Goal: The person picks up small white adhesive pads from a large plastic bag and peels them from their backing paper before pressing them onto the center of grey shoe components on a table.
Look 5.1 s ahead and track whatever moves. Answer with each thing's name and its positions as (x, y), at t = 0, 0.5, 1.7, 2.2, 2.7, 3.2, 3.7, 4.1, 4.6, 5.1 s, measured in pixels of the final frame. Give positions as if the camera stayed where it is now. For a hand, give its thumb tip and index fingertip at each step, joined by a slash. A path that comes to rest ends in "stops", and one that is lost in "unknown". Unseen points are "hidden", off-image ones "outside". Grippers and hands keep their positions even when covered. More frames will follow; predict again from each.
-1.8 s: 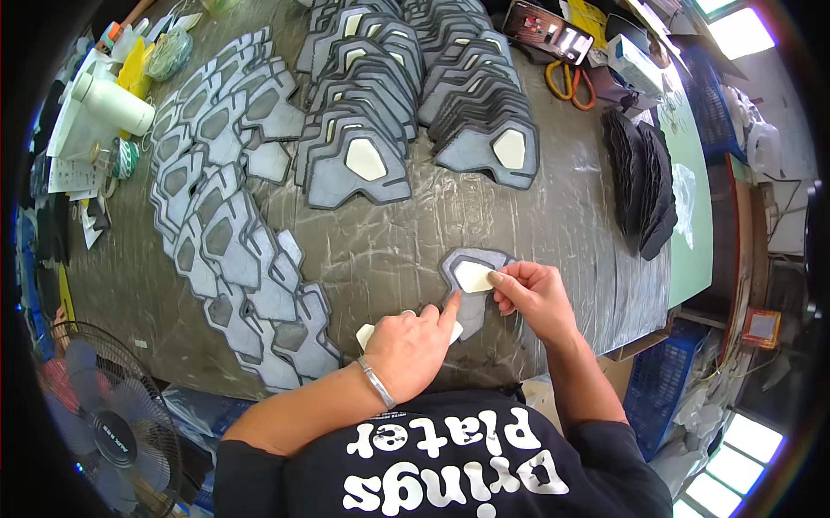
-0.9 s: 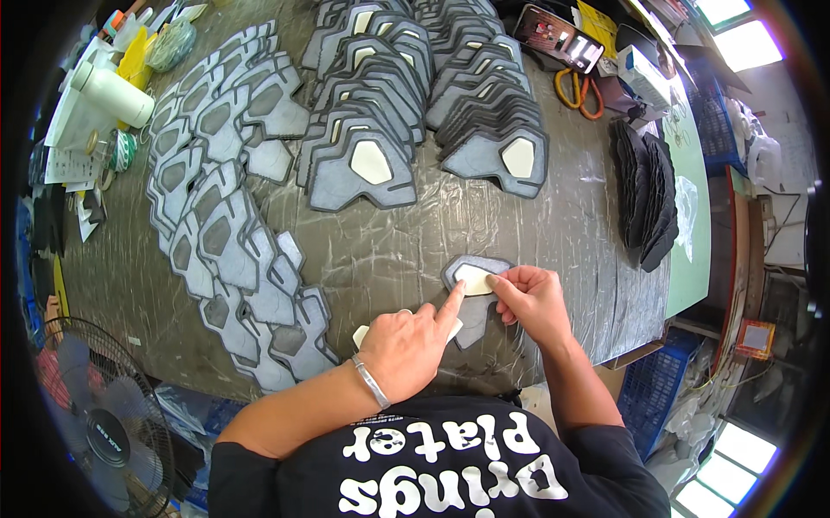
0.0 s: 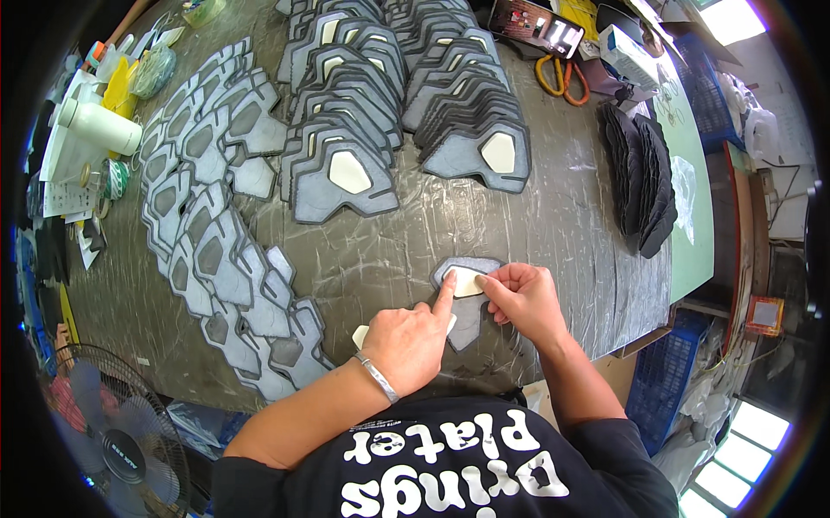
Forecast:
bunch of white adhesive pads: (363, 337) (364, 335) (264, 377) (273, 387) (267, 394) (282, 374) (291, 384) (243, 352) (241, 311) (245, 310)
grey shoe component: (466, 302) (467, 301) (322, 195) stops
white adhesive pad: (464, 281) (464, 280) (344, 183) stops
white adhesive pad: hidden hidden hidden hidden hidden (293, 332) (298, 364) (279, 269) (233, 252) (243, 248)
left hand: (430, 342)/(446, 273) (430, 339)/(446, 273) (258, 364)/(252, 342) (262, 377)/(250, 348) (251, 381)/(251, 365) (273, 356)/(281, 335) (305, 379)/(294, 365) (247, 344)/(248, 329) (241, 319)/(229, 290) (245, 320)/(230, 291)
right hand: (480, 279)/(484, 287) (485, 282)/(498, 271) (346, 259)/(341, 226) (317, 286)/(328, 261) (309, 357)/(301, 334) (307, 326)/(312, 331) (296, 368)/(301, 354) (281, 260)/(300, 262) (229, 238)/(252, 240) (239, 234)/(260, 234)

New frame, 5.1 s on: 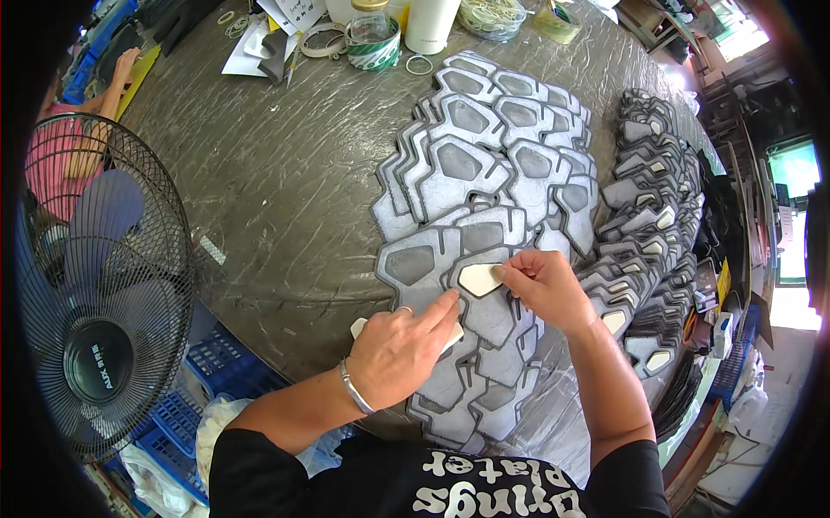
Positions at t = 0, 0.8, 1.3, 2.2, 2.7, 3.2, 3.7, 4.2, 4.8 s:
bunch of white adhesive pads: (450, 337) (454, 333) (454, 334) (446, 328) (435, 285) (423, 274) (453, 348) (447, 348) (475, 430)
grey shoe component: (488, 298) (488, 298) (488, 298) (488, 298) (497, 340) (520, 366) (494, 364) (593, 344) (602, 341)
white adhesive pad: (480, 278) (478, 280) (480, 280) (477, 280) hidden hidden hidden (608, 348) (617, 345)
left hand: (432, 341)/(450, 310) (431, 338)/(451, 314) (432, 336)/(451, 314) (433, 332)/(450, 309) (417, 290)/(445, 253) (415, 278)/(440, 249) (433, 346)/(462, 323) (432, 350)/(463, 326) (499, 427)/(505, 419)
right hand: (499, 272)/(505, 283) (495, 278)/(504, 285) (495, 275)/(498, 290) (489, 283)/(495, 256) (515, 348)/(519, 344) (526, 380)/(538, 367) (512, 383)/(505, 363) (598, 352)/(600, 344) (500, 425)/(497, 406)

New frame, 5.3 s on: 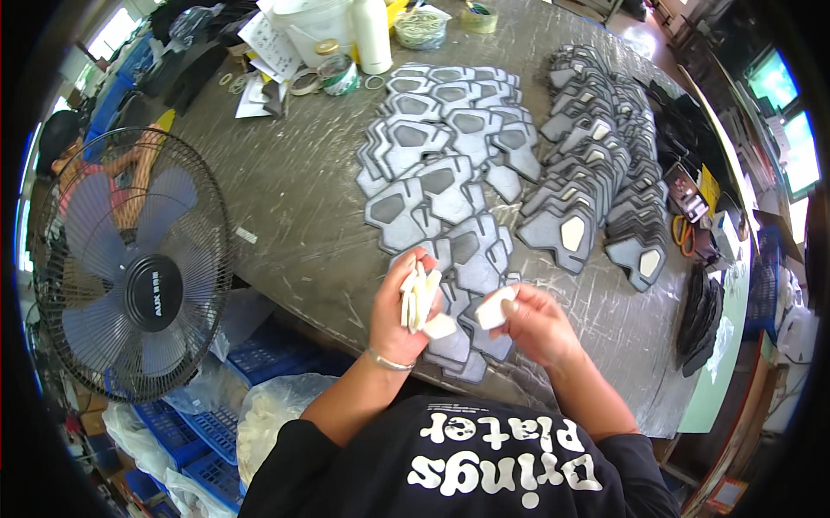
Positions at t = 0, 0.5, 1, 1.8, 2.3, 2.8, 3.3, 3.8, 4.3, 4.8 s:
bunch of white adhesive pads: (419, 300) (443, 303) (455, 301) (467, 308) (461, 325) (456, 344) (377, 307) (380, 309) (407, 350) (406, 369)
grey shoe component: (416, 275) (416, 275) (416, 275) (416, 275) (416, 275) (416, 275) (416, 275) (420, 277) (445, 294) (447, 324)
grey shoe component: hidden hidden hidden hidden hidden hidden hidden hidden (488, 257) (487, 279)
white adhesive pad: (494, 308) (471, 320) (479, 288) (488, 273) (489, 308) (491, 332) (504, 295) (507, 313) (534, 247) (522, 212)
left hand: (405, 259)/(421, 248) (435, 278)/(443, 251) (443, 271)/(460, 258) (482, 282)/(484, 275) (485, 317)/(483, 308) (480, 346)/(480, 336) (392, 288)/(386, 268) (390, 284)/(389, 282) (424, 328)/(431, 318) (420, 353)/(429, 346)
right hand: (506, 302)/(490, 301) (475, 317)/(465, 316) (488, 289)/(476, 286) (499, 279)/(497, 268) (501, 298)/(496, 293) (509, 330)/(507, 323) (518, 294)/(514, 301) (521, 318)/(515, 320) (542, 260)/(530, 260) (536, 219)/(520, 219)

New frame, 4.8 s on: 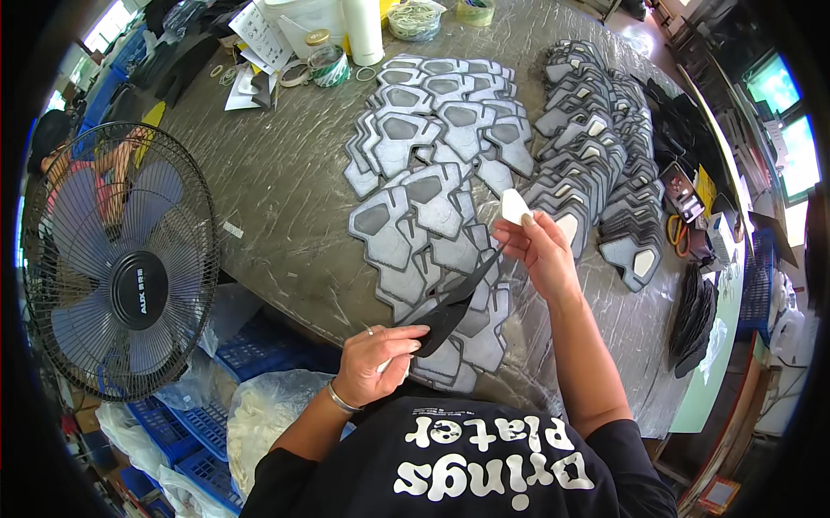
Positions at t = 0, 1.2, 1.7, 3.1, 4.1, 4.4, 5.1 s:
bunch of white adhesive pads: (393, 366) (406, 389) (406, 399) (393, 366) (501, 380) (542, 376) (516, 337)
grey shoe component: (434, 322) (443, 352) (444, 368) (432, 325) (547, 353) (576, 366) (570, 326)
grey shoe component: (477, 276) (513, 313) (519, 341) (490, 281) (575, 331) (600, 370) (594, 357)
white adhesive pad: (515, 207) (433, 274) (424, 319) (533, 269) (627, 301) (660, 324) (634, 323)
left hand: (407, 350)/(416, 344) (423, 377)/(431, 374) (427, 389)/(437, 388) (394, 334)/(391, 317) (519, 348)/(518, 326) (567, 351)/(565, 341) (531, 315)/(533, 297)
right hand: (530, 215)/(513, 214) (449, 261)/(449, 269) (432, 305)/(438, 307) (542, 275)/(529, 280) (628, 319)/(621, 313) (656, 338)/(653, 336) (635, 332)/(632, 334)

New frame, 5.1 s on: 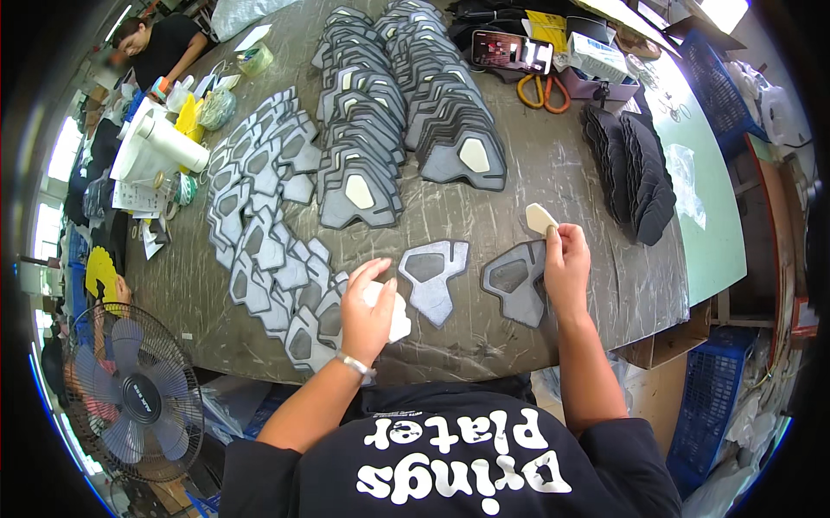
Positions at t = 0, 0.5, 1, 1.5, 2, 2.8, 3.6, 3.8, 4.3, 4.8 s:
bunch of white adhesive pads: (390, 312) hidden hidden hidden hidden hidden hidden (419, 325) (405, 331) (403, 336)
grey shoe component: (516, 281) (509, 286) (503, 303) (496, 286) (488, 284) stops
white adhesive pad: (539, 219) (523, 242) (536, 279) (528, 283) (496, 285) (495, 286) (492, 277) stops
left hand: (392, 284)/(387, 266) (501, 350)/(515, 331) (466, 351)/(481, 329) (475, 338)/(484, 314) (473, 338)/(486, 313) (470, 337)/(485, 317) (467, 339)/(474, 322) (427, 295)/(430, 289) (411, 297)/(417, 291) (418, 305)/(422, 304)
right hand: (550, 228)/(551, 230) (542, 245)/(541, 245) (557, 279)/(551, 286) (546, 289)/(538, 293) (514, 282)/(517, 291) (513, 282)/(517, 291) (485, 331)/(487, 278) (477, 318)/(484, 275) (449, 296)/(447, 292) (457, 291)/(457, 291)

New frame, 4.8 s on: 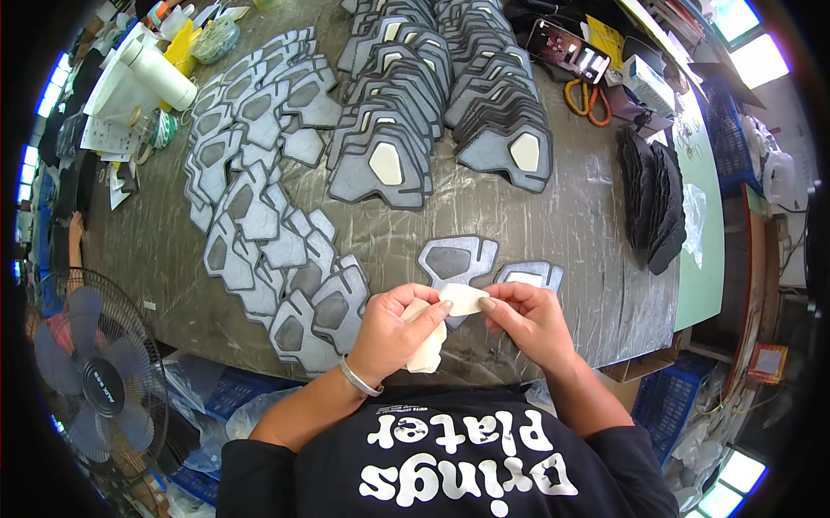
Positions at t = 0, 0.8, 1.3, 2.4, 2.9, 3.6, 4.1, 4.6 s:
bunch of white adhesive pads: (423, 337) hidden hidden hidden hidden hidden (426, 344) (430, 375)
grey shoe component: (455, 264) (455, 264) (455, 264) (455, 264) (455, 264) (447, 284) (524, 303) (510, 181)
grey shoe component: (530, 278) (530, 278) (530, 278) (530, 278) (530, 278) (530, 278) (509, 308) (508, 186)
white adhesive pad: (463, 299) (456, 267) (457, 268) (453, 267) (448, 266) (440, 264) (530, 289) (532, 184)
left hand: (445, 305)/(446, 303) (441, 331)/(441, 297) (440, 331)/(442, 296) (435, 331)/(443, 291) (429, 331)/(438, 287) (429, 322)/(436, 276) (449, 338)/(446, 300) (458, 383)/(462, 353)
right hand: (490, 295)/(485, 294) (474, 265)/(481, 276) (474, 264)/(482, 277) (472, 265)/(484, 271) (435, 303)/(441, 261) (441, 282)/(447, 237) (530, 298)/(534, 272) (525, 201)/(538, 183)

